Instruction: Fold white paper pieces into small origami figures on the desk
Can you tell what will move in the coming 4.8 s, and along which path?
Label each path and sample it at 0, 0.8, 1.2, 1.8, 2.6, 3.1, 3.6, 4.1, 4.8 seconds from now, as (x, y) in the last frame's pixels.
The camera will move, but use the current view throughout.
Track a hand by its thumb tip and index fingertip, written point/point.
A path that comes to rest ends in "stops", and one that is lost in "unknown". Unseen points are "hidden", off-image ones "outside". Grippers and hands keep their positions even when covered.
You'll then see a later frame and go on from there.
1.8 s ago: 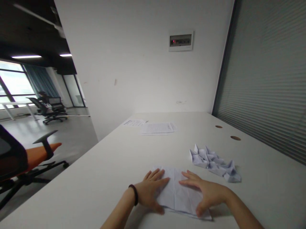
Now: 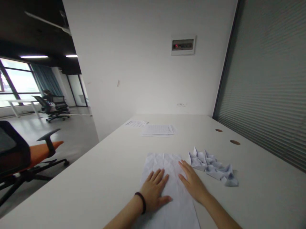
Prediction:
creased white paper sheet: (167, 190) (135, 177) (128, 176) stops
white origami paper boat: (197, 163) (197, 163) (197, 163) (192, 165) (176, 180) (174, 175) (175, 181) (172, 179) (174, 178)
left hand: (174, 201)/(170, 176) (143, 174)/(143, 163) (146, 169)/(147, 156) (167, 176)/(165, 164) (171, 183)/(174, 175) (170, 175)/(171, 169) (171, 184)/(172, 175) (170, 175)/(170, 167) (165, 177)/(173, 172)
right hand: (179, 174)/(179, 163) (179, 175)/(178, 166) (181, 171)/(179, 165) (196, 168)/(194, 168) (177, 180)/(178, 183) (177, 173)/(176, 172) (178, 179)/(173, 178) (176, 180)/(172, 178) (180, 177)/(178, 176)

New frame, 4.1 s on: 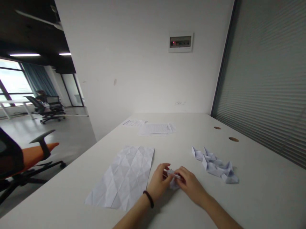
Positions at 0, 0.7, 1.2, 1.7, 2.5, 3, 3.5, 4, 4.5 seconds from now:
white origami paper boat: (173, 178) (174, 177) (174, 178) (173, 180) (171, 172) (174, 179) (174, 179) (174, 175) (176, 167)
left hand: (171, 174)/(170, 166) (165, 176)/(173, 171) (167, 182)/(171, 177) (171, 178)/(169, 188) (167, 164)/(171, 173) (166, 178)/(170, 175) (172, 183)/(170, 183) (174, 182)/(174, 177) (169, 173)/(175, 161)
right hand: (176, 179)/(172, 177) (180, 175)/(178, 175) (178, 181)/(175, 175) (185, 185)/(174, 186) (176, 174)/(176, 165) (180, 179)/(175, 177) (179, 182)/(177, 183) (179, 181)/(173, 168) (183, 172)/(179, 165)

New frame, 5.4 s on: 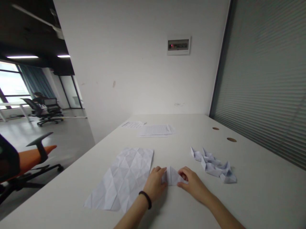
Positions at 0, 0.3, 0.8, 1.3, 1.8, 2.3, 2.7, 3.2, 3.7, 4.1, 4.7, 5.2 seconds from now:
white origami paper boat: (172, 177) (173, 178) (176, 181) (168, 168) (172, 179) (172, 179) (172, 179) (172, 178) (170, 169) (175, 172) (171, 176) (173, 176)
left hand: (164, 183)/(168, 170) (172, 181)/(169, 186) (178, 197)/(176, 183) (166, 166)/(171, 169) (164, 176)/(165, 176) (161, 178)/(164, 170) (159, 179)/(167, 172) (178, 193)/(174, 179) (172, 180)/(170, 168) (170, 180)/(172, 163) (164, 184)/(167, 174) (163, 185)/(166, 174)
right hand: (180, 184)/(177, 177) (189, 186)/(178, 187) (181, 181)/(177, 174) (175, 175)/(176, 169) (180, 179)/(176, 172) (181, 178)/(179, 171) (184, 180)/(180, 177) (186, 185)/(178, 182) (176, 174)/(176, 165) (179, 176)/(178, 163) (185, 180)/(177, 176) (185, 182)/(180, 175)

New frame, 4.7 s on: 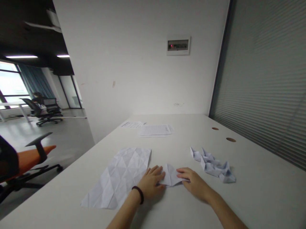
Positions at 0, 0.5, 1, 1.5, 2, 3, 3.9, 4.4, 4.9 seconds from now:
white origami paper boat: (171, 176) (172, 176) (169, 178) (171, 178) (167, 168) (173, 179) (173, 176) (171, 166) (171, 171)
left hand: (163, 184)/(166, 174) (162, 185)/(165, 174) (176, 200)/(171, 176) (177, 195)/(170, 168) (168, 173)/(172, 163) (165, 178)/(164, 165) (178, 203)/(170, 175) (169, 173)/(172, 167) (165, 164)/(167, 161)
right hand: (184, 180)/(176, 176) (184, 182)/(180, 175) (183, 181)/(180, 185) (180, 179)/(179, 186) (190, 163)/(190, 158) (184, 181)/(181, 171) (187, 180)/(183, 176) (185, 165)/(180, 157) (179, 176)/(180, 159)

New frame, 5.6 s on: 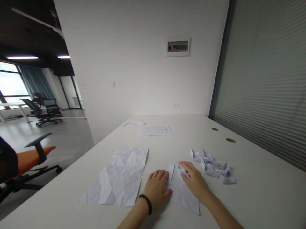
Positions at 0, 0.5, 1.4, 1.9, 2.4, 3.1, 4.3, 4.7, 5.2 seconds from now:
white origami paper boat: (178, 187) (172, 190) (175, 191) (178, 192) (175, 193) (134, 171) (121, 175) stops
white origami paper boat: (211, 170) (211, 170) (211, 170) (211, 170) (211, 170) (211, 170) (210, 165) (210, 169) (176, 183)
left hand: (171, 190)/(170, 174) (158, 175)/(162, 164) (158, 172)/(155, 181) (166, 176)/(167, 162) (163, 179)/(157, 164) (120, 155)/(129, 142) (162, 172)/(163, 160) (169, 185)/(171, 172) (171, 185)/(172, 175)
right hand: (184, 175)/(178, 163) (175, 186)/(170, 174) (200, 192)/(185, 172) (193, 166)/(190, 160) (176, 179)/(177, 167) (183, 170)/(184, 157) (206, 161)/(203, 157) (209, 168)/(206, 164) (182, 178)/(178, 169)

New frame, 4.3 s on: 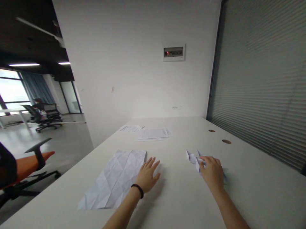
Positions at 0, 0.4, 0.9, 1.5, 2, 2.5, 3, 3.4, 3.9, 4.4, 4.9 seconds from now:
white origami paper boat: (203, 167) (204, 170) (170, 185) (171, 188) (169, 180) (168, 185) (168, 178) (169, 182) (168, 181) (168, 184) (171, 187)
left hand: (158, 175)/(159, 163) (164, 187)/(166, 174) (166, 187)/(168, 177) (168, 187)/(169, 187) (165, 180)/(166, 175) (167, 189)/(167, 183) (165, 181)/(166, 170) (161, 182)/(167, 179) (163, 185)/(166, 181) (165, 189)/(166, 190) (173, 197)/(169, 184)
right hand: (200, 163)/(198, 159) (204, 170)/(201, 166) (177, 180)/(173, 171) (175, 187)/(176, 188) (171, 179)/(170, 179) (170, 184)/(166, 181) (170, 181)/(167, 177) (175, 181)/(171, 180) (172, 183)/(170, 179) (179, 186)/(170, 186) (177, 189)/(168, 185)

